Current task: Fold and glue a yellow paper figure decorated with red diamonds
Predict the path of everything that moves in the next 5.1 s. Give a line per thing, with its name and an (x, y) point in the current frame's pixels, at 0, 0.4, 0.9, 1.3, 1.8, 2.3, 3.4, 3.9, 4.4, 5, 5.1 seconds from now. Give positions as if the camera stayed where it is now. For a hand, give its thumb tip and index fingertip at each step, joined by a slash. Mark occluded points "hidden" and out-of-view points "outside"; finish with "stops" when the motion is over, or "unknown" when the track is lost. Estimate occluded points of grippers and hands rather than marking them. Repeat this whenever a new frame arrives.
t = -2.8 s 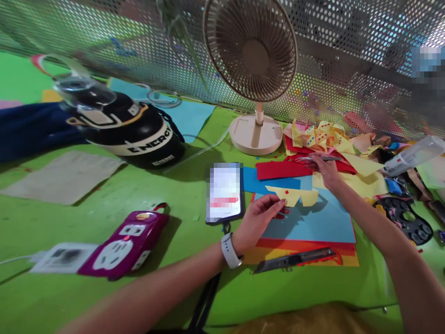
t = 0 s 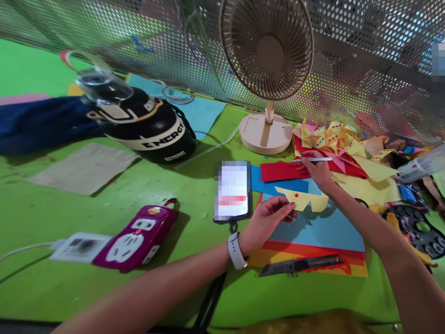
metal tweezers: (313, 160) (324, 159) (337, 203) (333, 205) stops
right hand: (299, 155)/(303, 155) (312, 153)/(315, 152) (322, 195)/(323, 190) (317, 198)/(319, 195) (314, 203)/(314, 202) (314, 203)/(314, 202) (312, 204)/(312, 204) (313, 205)/(313, 203) (315, 204)/(314, 204) stops

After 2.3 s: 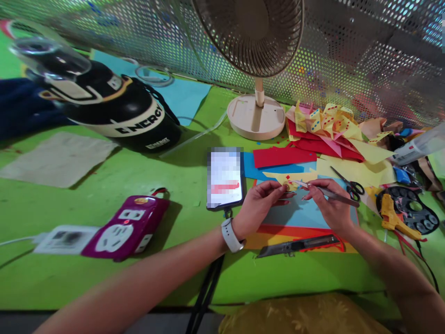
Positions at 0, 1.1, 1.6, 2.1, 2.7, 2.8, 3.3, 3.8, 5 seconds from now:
yellow paper figure: (291, 179) (292, 179) (293, 180) (293, 180) (293, 180) (293, 180) (293, 180) (295, 184) (292, 190)
small red paper diamond: (291, 183) (291, 183) (290, 183) (290, 183) (290, 183) (290, 183) (290, 183) (292, 186) (289, 194)
left hand: (289, 187)/(283, 189) (289, 188)/(283, 189) (289, 188)/(283, 188) (288, 188)/(283, 188) (289, 188)/(282, 188) (288, 187)/(282, 188) (288, 187)/(283, 189) (290, 190)/(284, 191) (295, 199)/(291, 195)
right hand: (309, 187)/(308, 186) (307, 188)/(307, 187) (308, 188)/(307, 187) (310, 188)/(309, 187) (312, 186)/(310, 186) (312, 186)/(310, 186) (310, 187)/(309, 187) (316, 180)/(309, 175) (302, 191)/(299, 188)

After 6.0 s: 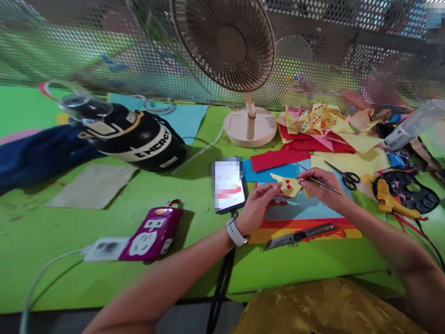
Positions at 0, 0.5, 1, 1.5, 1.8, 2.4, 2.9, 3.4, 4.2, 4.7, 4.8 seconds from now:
yellow paper figure: (291, 186) (292, 180) (291, 179) stops
metal tweezers: (321, 182) (323, 172) (317, 176) stops
yellow hot glue gun: (389, 199) (389, 199) (389, 199) (390, 198) (391, 198) (371, 179) (317, 190) stops
small red paper diamond: (290, 188) (285, 180) stops
right hand: (299, 183)/(296, 180) (319, 173)/(310, 169) (375, 183)/(365, 168) unknown

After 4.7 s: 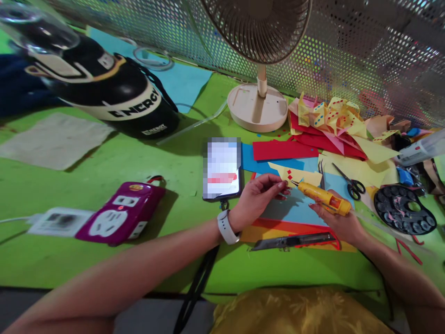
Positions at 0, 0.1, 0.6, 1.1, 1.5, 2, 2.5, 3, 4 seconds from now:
metal tweezers: (322, 176) (322, 176) (322, 176) (322, 176) (322, 176) (322, 176) (323, 185) (338, 185) (344, 169)
yellow hot glue gun: (324, 198) (323, 199) (323, 199) (323, 201) (364, 211) (396, 216) (405, 216) stops
right hand: (310, 204)/(314, 207) (310, 205)/(315, 208) (310, 205)/(316, 208) (311, 207)/(320, 211) (353, 209)/(351, 201) (396, 222)/(398, 203) (333, 191)/(319, 190) (345, 179)/(343, 181) (359, 164)/(360, 150)

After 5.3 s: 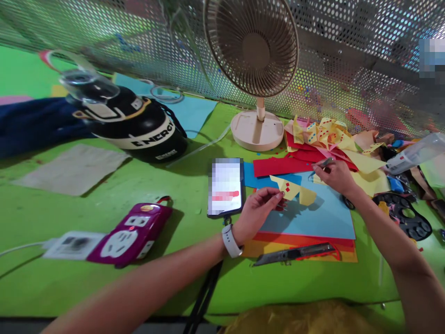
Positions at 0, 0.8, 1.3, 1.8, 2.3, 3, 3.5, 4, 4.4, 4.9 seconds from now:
metal tweezers: (322, 165) (307, 155) (302, 160) (301, 164) (301, 164) (311, 155) (320, 200) (323, 198) (324, 187) (322, 188)
right hand: (312, 167)/(315, 171) (299, 151)/(298, 155) (294, 158)/(292, 159) (291, 163)/(288, 163) (292, 163)/(288, 163) (302, 153)/(299, 154) (310, 198)/(303, 198) (314, 196)/(309, 195) (318, 184)/(315, 185) (316, 185)/(313, 186)

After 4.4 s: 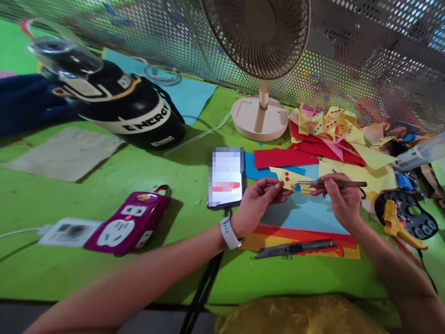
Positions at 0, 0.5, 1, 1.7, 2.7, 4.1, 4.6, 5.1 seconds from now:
yellow paper figure: (293, 179) (293, 180) (294, 180) (294, 180) (293, 181) (294, 181) (296, 183) (298, 188)
metal tweezers: (332, 184) (330, 184) (329, 185) (328, 185) (327, 186) (327, 187) (337, 183) (320, 185)
small red paper diamond: (287, 178) (288, 179) (288, 180) (289, 180) (289, 181) (289, 181) (289, 182) (294, 188)
left hand: (285, 184)/(280, 184) (285, 185)/(281, 185) (286, 186)/(281, 186) (287, 186)/(282, 186) (286, 186)/(282, 186) (287, 186)/(282, 186) (287, 187)/(283, 187) (290, 194)/(288, 195)
right hand: (325, 179)/(321, 180) (323, 180)/(319, 181) (321, 181)/(318, 181) (320, 181)/(317, 181) (319, 183)/(316, 183) (318, 184)/(315, 185) (328, 182)/(323, 175) (307, 188)/(304, 178)

